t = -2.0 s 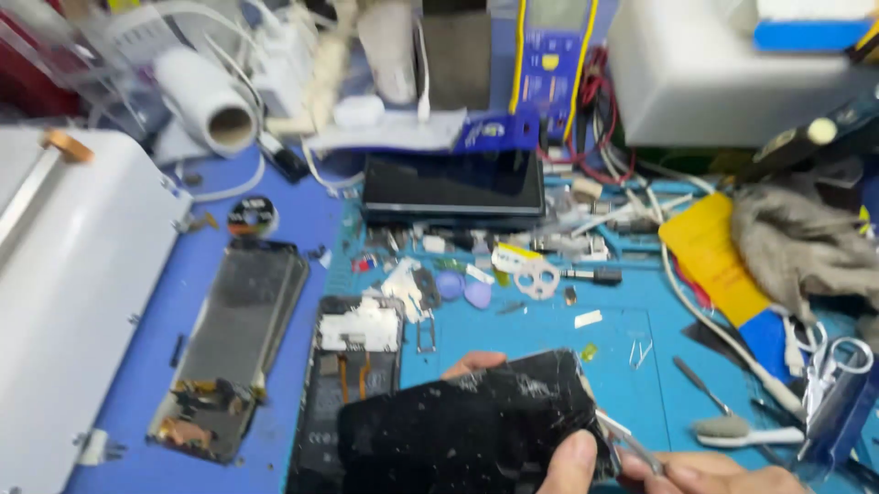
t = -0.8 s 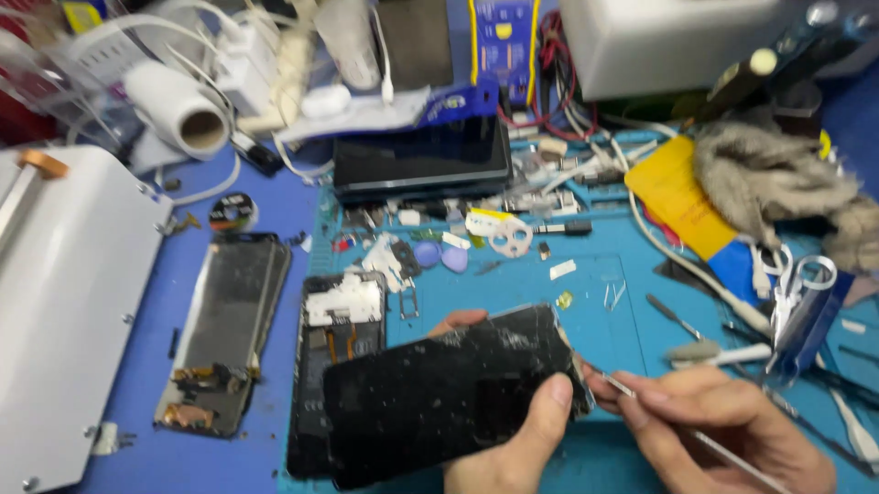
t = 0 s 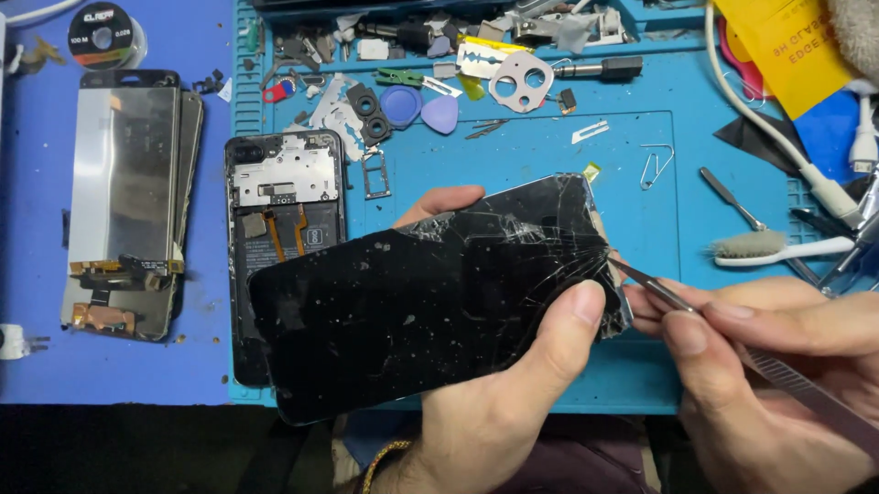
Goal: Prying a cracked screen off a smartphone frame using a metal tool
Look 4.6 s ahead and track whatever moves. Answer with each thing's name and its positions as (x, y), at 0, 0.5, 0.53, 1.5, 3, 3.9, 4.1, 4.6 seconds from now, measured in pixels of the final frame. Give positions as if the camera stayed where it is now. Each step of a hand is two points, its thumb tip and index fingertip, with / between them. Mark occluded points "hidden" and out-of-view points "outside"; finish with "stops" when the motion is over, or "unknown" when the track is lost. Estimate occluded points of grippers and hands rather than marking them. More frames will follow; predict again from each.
cracked black phone screen: (437, 296) (432, 298) (436, 297) (432, 294) (438, 277) (417, 308) (417, 305) (422, 303)
metal scalpel: (753, 357) (737, 361) (738, 361) (748, 352) (698, 313) (782, 377) (772, 374) (770, 371)
left hand: (585, 290)/(476, 194) (585, 292)/(485, 197) (585, 294)/(486, 196) (580, 292)/(490, 194) (571, 283)/(589, 258) (577, 302)/(482, 204) stops
right hand: (672, 303)/(721, 321) (667, 345)/(687, 353) (668, 356)/(688, 351) (677, 309)/(723, 325) (652, 352)/(665, 300) (686, 310)/(751, 333) (680, 306)/(743, 330) (687, 304)/(740, 323)

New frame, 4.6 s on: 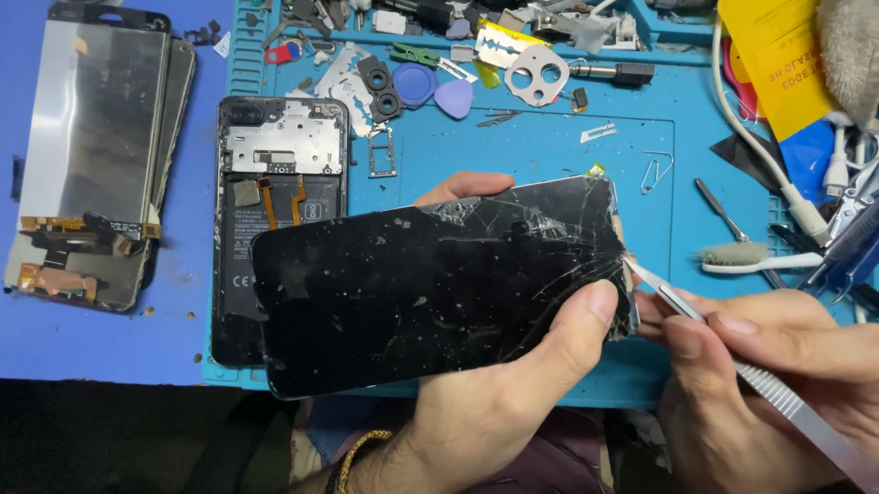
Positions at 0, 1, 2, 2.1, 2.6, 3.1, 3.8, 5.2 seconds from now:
cracked black phone screen: (442, 285) (446, 295) (454, 274) (450, 276) (450, 282) (447, 287) (462, 282) (452, 265)
metal scalpel: (753, 370) (749, 390) (739, 390) (742, 388) (736, 402) (742, 396) (772, 376) (785, 287)
left hand: (599, 291)/(508, 185) (614, 304)/(521, 197) (589, 292)/(517, 190) (588, 295)/(514, 190) (596, 301)/(515, 194) (601, 301)/(516, 194) (612, 307)/(527, 195) (581, 270)/(531, 188)
right hand: (679, 305)/(728, 325) (660, 353)/(711, 363) (656, 354)/(694, 366) (641, 339)/(695, 360) (645, 349)/(694, 374) (652, 341)/(705, 362) (697, 297)/(752, 340) (821, 307)/(792, 279)

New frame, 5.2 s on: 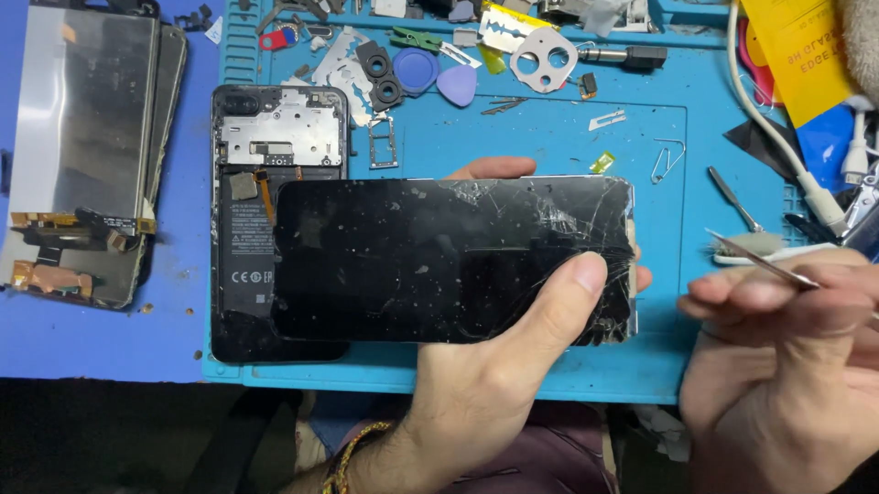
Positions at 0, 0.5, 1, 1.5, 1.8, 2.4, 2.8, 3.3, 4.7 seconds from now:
cracked black phone screen: (455, 259) (483, 262) (488, 264) (481, 266) (472, 274) (482, 288) (486, 280) (481, 272) (454, 285)
metal scalpel: (803, 280) (781, 295) (785, 286) (791, 292) (787, 290) (805, 267) (807, 273) (797, 296) (730, 250)
left hand: (592, 265)/(538, 178) (621, 267)/(558, 173) (632, 272)/(563, 177) (620, 282)/(553, 183) (628, 284)/(556, 183) (662, 287)/(586, 194) (646, 282)/(570, 196) (629, 272)/(555, 179) (606, 269)/(521, 187)
right hand: (844, 301)/(810, 271) (780, 271)/(807, 242) (760, 257)/(791, 250) (787, 271)/(783, 263) (774, 263)/(769, 276) (756, 234)/(748, 260) (783, 244)/(787, 251) outside/(809, 262) (615, 271)/(626, 264)

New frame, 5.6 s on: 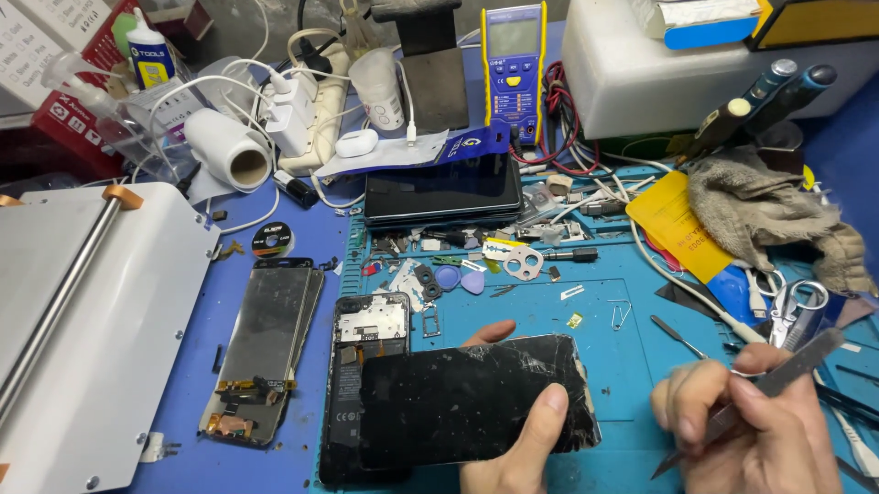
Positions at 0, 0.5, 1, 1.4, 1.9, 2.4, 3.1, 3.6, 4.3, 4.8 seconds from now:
metal scalpel: (753, 398) (749, 382) (747, 389) (745, 392) (732, 388) (731, 386) (728, 386) (729, 385) (733, 387) (739, 390)
left hand: (562, 390)/(508, 329) (566, 391)/(512, 325) (572, 401)/(517, 333) (581, 382)/(517, 316) (579, 385)/(516, 319) (574, 385)/(512, 320) (574, 384)/(511, 319) (575, 387)/(513, 322) (578, 384)/(514, 318) (573, 378)/(509, 311)
right hand: (736, 389)/(727, 365) (727, 382)/(737, 367) (699, 369)/(718, 363) (681, 384)/(693, 382) (674, 379)/(689, 372) (663, 377)/(683, 368) (666, 382)/(684, 370) (668, 379)/(683, 369) (673, 375)/(688, 361) (679, 376)/(695, 361)

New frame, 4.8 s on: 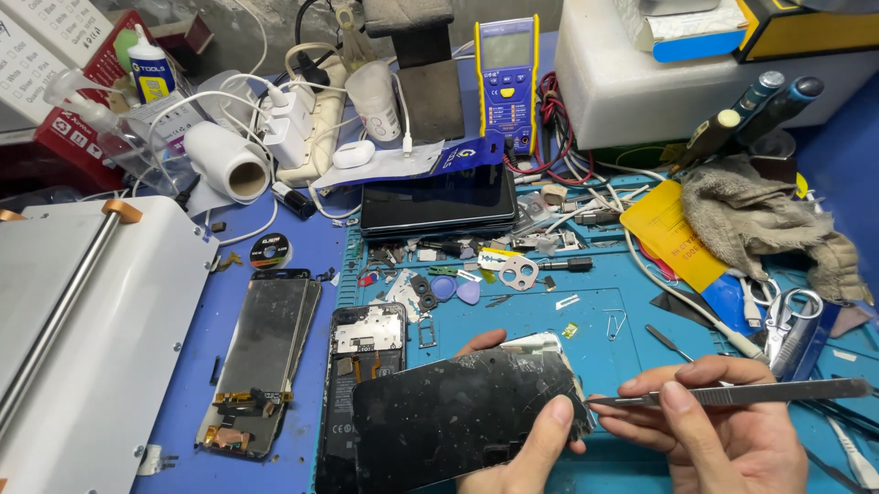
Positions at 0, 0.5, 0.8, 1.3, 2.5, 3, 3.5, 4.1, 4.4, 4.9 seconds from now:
cracked black phone screen: (470, 414) (470, 408) (469, 406) (469, 402) (470, 402) (473, 400) (474, 400) (465, 396) (468, 399) (469, 402)
metal scalpel: (728, 395) (731, 392) (727, 397) (691, 406) (684, 413) (690, 418) (687, 417) (695, 409) (683, 411) (681, 414)
left hand: (562, 384)/(500, 318) (565, 398)/(508, 334) (558, 393)/(510, 338) (548, 392)/(507, 339) (555, 394)/(510, 340) (558, 395)/(512, 341) (559, 395)/(515, 342) (532, 384)/(493, 336) (542, 392)/(500, 340) (550, 393)/(505, 343)
right hand: (669, 381)/(685, 367) (673, 389)/(691, 374) (679, 382)/(702, 376) (680, 392)/(699, 369) (686, 405)/(692, 396) (692, 408)/(701, 405) (687, 403)/(696, 390) (722, 397)/(705, 392) (696, 393)/(685, 371) (670, 392)/(674, 407)

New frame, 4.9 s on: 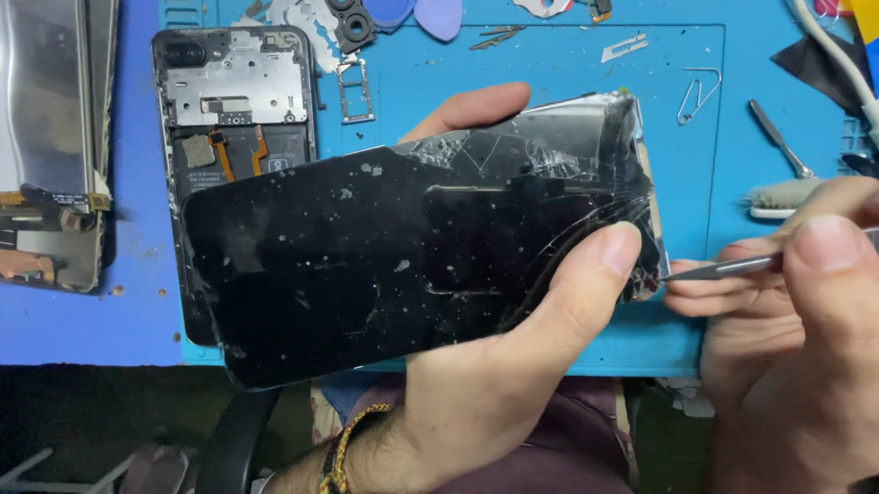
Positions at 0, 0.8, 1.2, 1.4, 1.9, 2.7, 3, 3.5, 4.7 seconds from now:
cracked black phone screen: (426, 239) (421, 242) (423, 237) (426, 235) (423, 240) (423, 258) (431, 265) (447, 257) (445, 243)
metal scalpel: (797, 257) (795, 255) (784, 258) (782, 254) (784, 254) (863, 254) (796, 223) (822, 218) (844, 209)
left hand: (617, 231)/(520, 109) (627, 231)/(530, 123) (620, 232)/(524, 100) (617, 232)/(520, 104) (619, 233)/(532, 104) (626, 254)/(531, 118) (638, 254)/(540, 135) (682, 262)/(576, 111) (669, 239)/(554, 110)
right hand: (812, 223)/(768, 239) (803, 229)/(836, 207) (821, 227)/(798, 216) (825, 233)/(758, 231) (842, 229)/(770, 226) (779, 246)/(841, 242) (705, 240)/(765, 221) (718, 231)/(788, 218) (753, 205)/(812, 202)

